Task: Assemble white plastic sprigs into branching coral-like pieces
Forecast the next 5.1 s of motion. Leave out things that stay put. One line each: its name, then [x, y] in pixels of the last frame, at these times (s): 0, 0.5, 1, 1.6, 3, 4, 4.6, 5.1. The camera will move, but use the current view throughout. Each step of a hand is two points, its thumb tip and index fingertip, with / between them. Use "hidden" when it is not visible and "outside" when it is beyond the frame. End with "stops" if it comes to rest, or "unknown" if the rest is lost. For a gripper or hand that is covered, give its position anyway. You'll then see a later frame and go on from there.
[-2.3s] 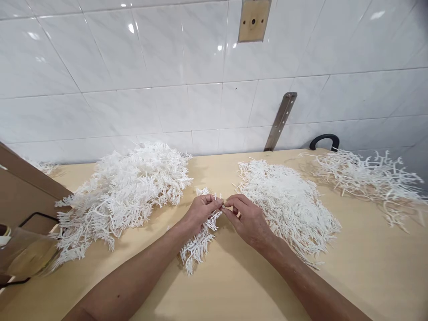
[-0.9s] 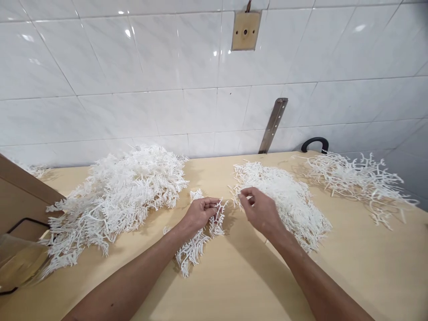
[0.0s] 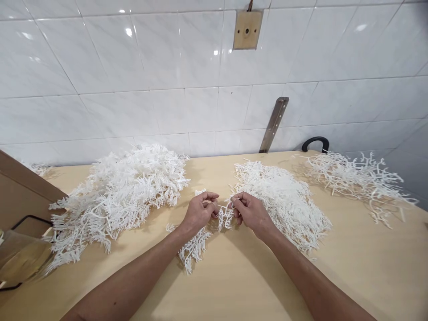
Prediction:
left hand: [220, 203]/[219, 198] [229, 221]/[229, 216] [228, 220]/[234, 220] [229, 216]/[231, 219] [223, 214]/[222, 216] [221, 213]/[219, 218] [222, 215]/[220, 218] [219, 211]/[218, 215]
right hand: [231, 198]/[233, 205] [231, 197]/[233, 203] [231, 197]/[233, 204] [229, 199]/[233, 205] [227, 205]/[230, 210] [224, 208]/[226, 216] [225, 210]/[224, 216] [226, 209]/[222, 211]

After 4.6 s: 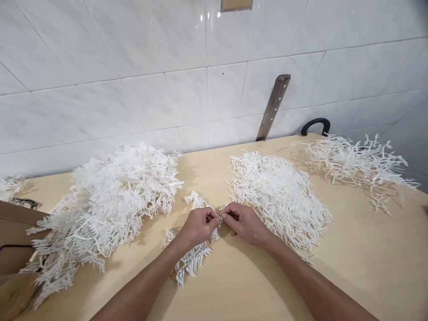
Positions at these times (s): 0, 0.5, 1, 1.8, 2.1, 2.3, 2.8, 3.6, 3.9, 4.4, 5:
small white plastic sprig: hidden hidden hidden [262, 188] [217, 209] [216, 210] [217, 211] hidden hidden hidden hidden
small white plastic sprig: hidden hidden hidden hidden hidden hidden hidden [259, 190] [218, 209] [217, 213] [217, 217]
left hand: [220, 221]/[219, 225] [216, 218]/[215, 222] [216, 217]/[214, 221] [218, 213]/[214, 216] [219, 211]/[214, 216] [218, 211]/[215, 216] [220, 211]/[214, 218] [217, 208]/[213, 214] [218, 208]/[215, 215] [218, 210]/[215, 217] [212, 211]/[211, 216]
right hand: [223, 215]/[222, 220] [224, 213]/[220, 215] [222, 210]/[219, 214] [257, 189]/[258, 186] [221, 211]/[216, 209] [221, 211]/[217, 210] [223, 211]/[219, 214] [256, 189]/[256, 188] [222, 211]/[219, 212] [221, 214]/[219, 217] [223, 215]/[225, 218]

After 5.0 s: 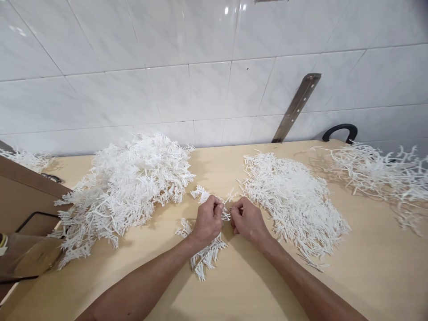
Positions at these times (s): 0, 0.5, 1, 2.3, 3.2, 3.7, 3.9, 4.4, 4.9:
small white plastic sprig: hidden [276, 193] [228, 208] hidden hidden hidden hidden hidden hidden
left hand: [222, 206]/[221, 211] [228, 205]/[225, 211] [228, 204]/[227, 211] [228, 206]/[226, 211] [228, 202]/[222, 210] [227, 211]/[224, 208] [229, 210]/[229, 208] [231, 207]/[226, 220] [233, 209]/[223, 217]
right hand: [233, 211]/[234, 214] [268, 191]/[269, 194] [233, 211]/[230, 213] [273, 190]/[277, 187] [232, 207]/[234, 215] [233, 206]/[232, 213] [232, 206]/[232, 214] [228, 213]/[227, 219] [230, 214]/[229, 218]

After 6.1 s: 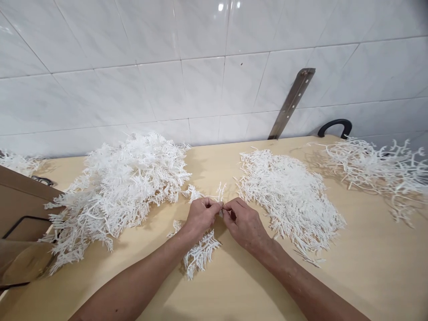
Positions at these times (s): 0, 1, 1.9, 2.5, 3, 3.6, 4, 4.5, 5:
right hand: [228, 211]/[225, 215] [253, 194]/[254, 197] [229, 211]/[226, 215] [226, 211]/[227, 214] [232, 206]/[232, 210] [228, 211]/[224, 210] [227, 209]/[224, 213] [227, 212]/[226, 218] [241, 201]/[239, 203]

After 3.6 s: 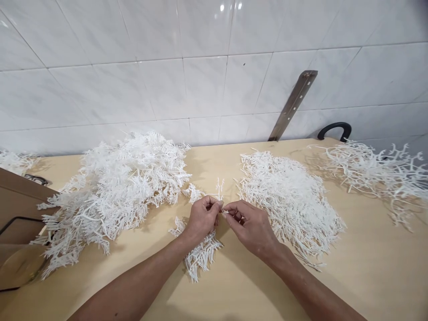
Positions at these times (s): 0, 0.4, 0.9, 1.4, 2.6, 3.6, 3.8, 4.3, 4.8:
left hand: [225, 201]/[219, 210] [224, 199]/[219, 209] [222, 204]/[219, 212] [224, 203]/[219, 211] [237, 212]/[230, 212] [237, 216]/[227, 218] [235, 213]/[224, 219] [234, 212]/[223, 220] [229, 214]/[223, 222]
right hand: [229, 213]/[225, 213] [227, 211]/[225, 215] [227, 215]/[227, 221] [242, 204]/[240, 206] [231, 207]/[232, 210] [232, 209]/[229, 209] [235, 206]/[231, 207] [233, 208]/[232, 215] [233, 213]/[229, 216]

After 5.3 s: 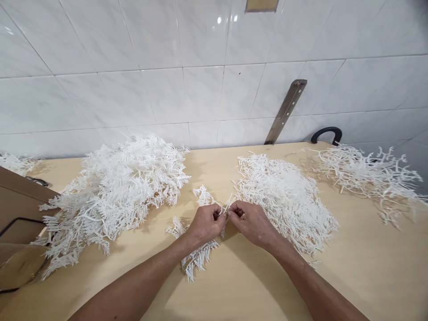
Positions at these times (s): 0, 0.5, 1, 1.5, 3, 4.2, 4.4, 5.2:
left hand: [226, 216]/[221, 223] [226, 215]/[217, 222] [227, 209]/[215, 217] [226, 209]/[221, 217] [223, 202]/[215, 210] [223, 211]/[218, 217] [221, 212]/[223, 217] [219, 210]/[218, 217]
right hand: [231, 213]/[230, 218] [229, 213]/[228, 219] [252, 200]/[251, 202] [229, 210]/[226, 213] [232, 203]/[234, 213] [227, 212]/[228, 220] [225, 211]/[229, 220] [228, 216]/[228, 220]

